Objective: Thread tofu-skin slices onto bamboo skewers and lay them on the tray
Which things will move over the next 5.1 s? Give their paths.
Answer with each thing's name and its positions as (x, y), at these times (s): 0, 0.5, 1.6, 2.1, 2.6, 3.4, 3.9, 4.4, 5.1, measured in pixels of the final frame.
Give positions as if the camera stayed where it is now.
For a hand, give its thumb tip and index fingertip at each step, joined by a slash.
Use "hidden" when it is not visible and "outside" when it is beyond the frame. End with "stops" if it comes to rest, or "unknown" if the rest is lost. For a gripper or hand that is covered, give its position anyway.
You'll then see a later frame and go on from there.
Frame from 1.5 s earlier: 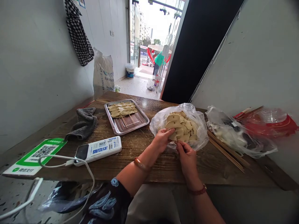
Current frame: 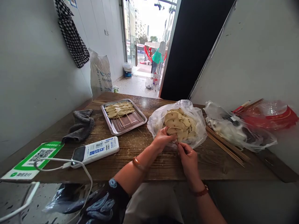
bamboo skewer loaded with tofu-skin slices: (174, 126) (173, 127) (136, 108) (124, 113) (126, 108) stops
bamboo skewer: hidden hidden hidden hidden hidden hidden hidden (225, 143) (194, 159)
left hand: (180, 136)/(178, 130) (168, 122)/(168, 123) unknown
right hand: (179, 145)/(176, 145) (178, 146)/(175, 145) (145, 112)/(145, 115) (135, 117)/(134, 118) (144, 113)/(144, 112) (222, 148)/(219, 146) unknown

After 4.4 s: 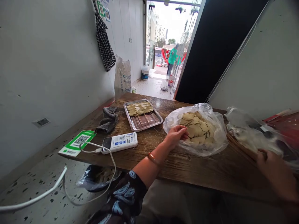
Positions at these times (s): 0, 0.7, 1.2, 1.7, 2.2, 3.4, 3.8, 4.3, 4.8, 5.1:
bamboo skewer: (250, 154) (211, 164) (210, 170) (208, 168) (208, 170) (207, 169) (206, 167) (205, 163) stops
left hand: (189, 128)/(187, 130) (184, 131)/(187, 129) (186, 130)/(186, 128) (188, 130)/(187, 131) (191, 130)/(191, 128) (192, 130)/(191, 126) (191, 131)/(192, 128) (194, 132)/(194, 131) (195, 133)/(192, 130) (196, 131)/(192, 129)
right hand: (258, 154)/(253, 151) (207, 153)/(204, 154) (208, 152)/(203, 152) (203, 151)/(201, 152) (203, 151)/(201, 151) (200, 153)/(195, 147) (199, 153)/(195, 148) (200, 154)/(194, 148) (202, 155)/(197, 149) (203, 157)/(198, 150)

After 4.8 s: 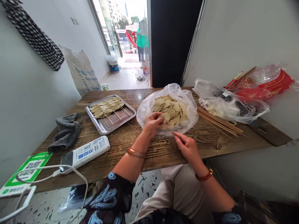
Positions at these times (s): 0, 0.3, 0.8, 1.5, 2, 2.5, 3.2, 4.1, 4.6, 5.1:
bamboo skewer: (181, 143) (181, 143) (180, 142) (179, 141) (184, 143) (186, 139) (183, 138) (176, 140) stops
tofu-skin slice: (165, 117) (166, 117) (167, 118) (168, 119) (180, 125) (182, 125) (178, 126) (169, 130) stops
left hand: (166, 119)/(164, 117) (166, 117)/(163, 116) (166, 118)/(164, 117) (167, 120)/(166, 119) (174, 123)/(173, 121) (170, 125)/(170, 122) (166, 115)/(166, 116) (164, 116)/(162, 114) (163, 115)/(162, 114) (167, 117)/(165, 116)
right hand: (176, 138)/(171, 133) (177, 139)/(172, 134) (176, 140)/(172, 134) (176, 137)/(173, 135) (182, 134)/(179, 134) (186, 134)/(182, 132) (182, 135)/(178, 134) (175, 139)/(172, 138) stops

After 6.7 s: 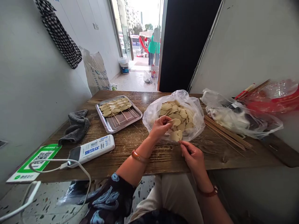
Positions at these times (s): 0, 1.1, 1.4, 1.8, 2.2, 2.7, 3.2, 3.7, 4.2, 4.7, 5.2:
bamboo skewer: (181, 146) (183, 146) (181, 146) (181, 145) (182, 146) (183, 146) (190, 148) (191, 148) (185, 146) (180, 147) (180, 146)
tofu-skin slice: (176, 136) (178, 136) (178, 132) (178, 131) (179, 132) (182, 138) (187, 134) (188, 133) (182, 136) (176, 139) (175, 139)
tofu-skin slice: (175, 123) (180, 128) (174, 123) (175, 123) (176, 125) (181, 130) (187, 128) (188, 128) (181, 130) (175, 133) (174, 133)
left hand: (174, 123)/(172, 122) (182, 128)/(178, 130) (178, 125)/(174, 124) (177, 123)/(176, 124) (178, 125)/(178, 126) (184, 130)/(183, 132) (166, 124)/(169, 124) (175, 127)/(175, 127) (168, 117)/(165, 118) (167, 119)/(166, 117) (166, 119)/(167, 117)
right hand: (182, 145)/(178, 143) (183, 144)/(179, 143) (181, 145)/(177, 144) (182, 145)/(178, 144) (182, 144)/(179, 143) (183, 143)/(181, 147) (190, 142)/(186, 142) (191, 142)/(187, 141) (185, 144)/(182, 144) (181, 146)/(177, 147) (180, 146)/(176, 148)

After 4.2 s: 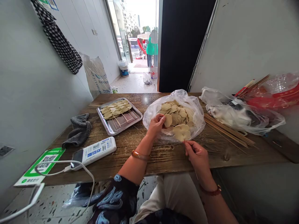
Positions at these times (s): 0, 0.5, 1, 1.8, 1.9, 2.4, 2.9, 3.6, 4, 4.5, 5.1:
bamboo skewer: (186, 146) (181, 146) stops
tofu-skin slice: (182, 135) (176, 139) (175, 139) (175, 138) (175, 138) (175, 138) (175, 139) (176, 138) (179, 137) stops
tofu-skin slice: (181, 129) (175, 132) (174, 133) (174, 132) (174, 132) (174, 132) (174, 132) (175, 131) (178, 130) stops
tofu-skin slice: (168, 121) (166, 118) (167, 118) (167, 119) (168, 119) (169, 120) (168, 120) (171, 120) (174, 120) stops
left hand: (168, 117)/(165, 119) (166, 120)/(166, 118) (166, 119)/(167, 117) (168, 120)/(168, 120) (169, 121)/(169, 120) (169, 120)/(168, 119) (168, 120)/(167, 119) (170, 122)/(171, 121) (173, 122)/(172, 117) (178, 126)/(174, 125) (175, 123)/(177, 123)
right hand: (185, 143)/(182, 143) (181, 145)/(178, 147) (180, 145)/(177, 147) (180, 145)/(178, 148) (180, 145)/(178, 148) (181, 145)/(178, 147) (181, 147)/(177, 147) (181, 145)/(178, 146) (183, 144)/(180, 145) stops

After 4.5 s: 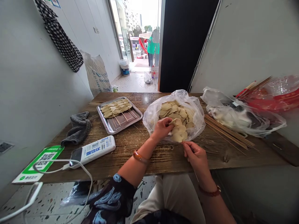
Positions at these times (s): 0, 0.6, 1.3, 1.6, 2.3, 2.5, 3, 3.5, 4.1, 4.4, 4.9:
bamboo skewer: (183, 144) (181, 144) (180, 143) (183, 143) (189, 142) (189, 142) (188, 142) (186, 143) (182, 146) (185, 148) (184, 148)
tofu-skin slice: (180, 136) (178, 136) (175, 136) (177, 140) (186, 137) (185, 137) (185, 137) (183, 138) (177, 143) (180, 147) (179, 147)
tofu-skin slice: (179, 130) (177, 130) (177, 129) (180, 132) (187, 130) (187, 130) (187, 130) (185, 131) (177, 136) (179, 139) (178, 139)
tofu-skin slice: (176, 123) (174, 122) (174, 122) (177, 125) (186, 124) (186, 124) (186, 123) (183, 125) (174, 130) (176, 133) (175, 133)
left hand: (178, 126)/(174, 125) (175, 123)/(177, 123) (176, 123)/(177, 123) (181, 127)/(180, 128) (165, 125)/(168, 126) (165, 126)/(166, 127) (165, 127)/(166, 128) (168, 120)/(167, 116) (164, 118)/(163, 116) (168, 119)/(166, 118) (166, 118)/(165, 116)
right hand: (184, 144)/(180, 144) (182, 145)/(178, 144) (181, 143)/(179, 147) (183, 144)/(182, 150) (190, 142)/(186, 144) (189, 142)/(186, 144) (188, 142)/(185, 143) (187, 143)/(184, 145) (183, 147)/(180, 151) (187, 150)/(184, 153) (185, 151)/(182, 153)

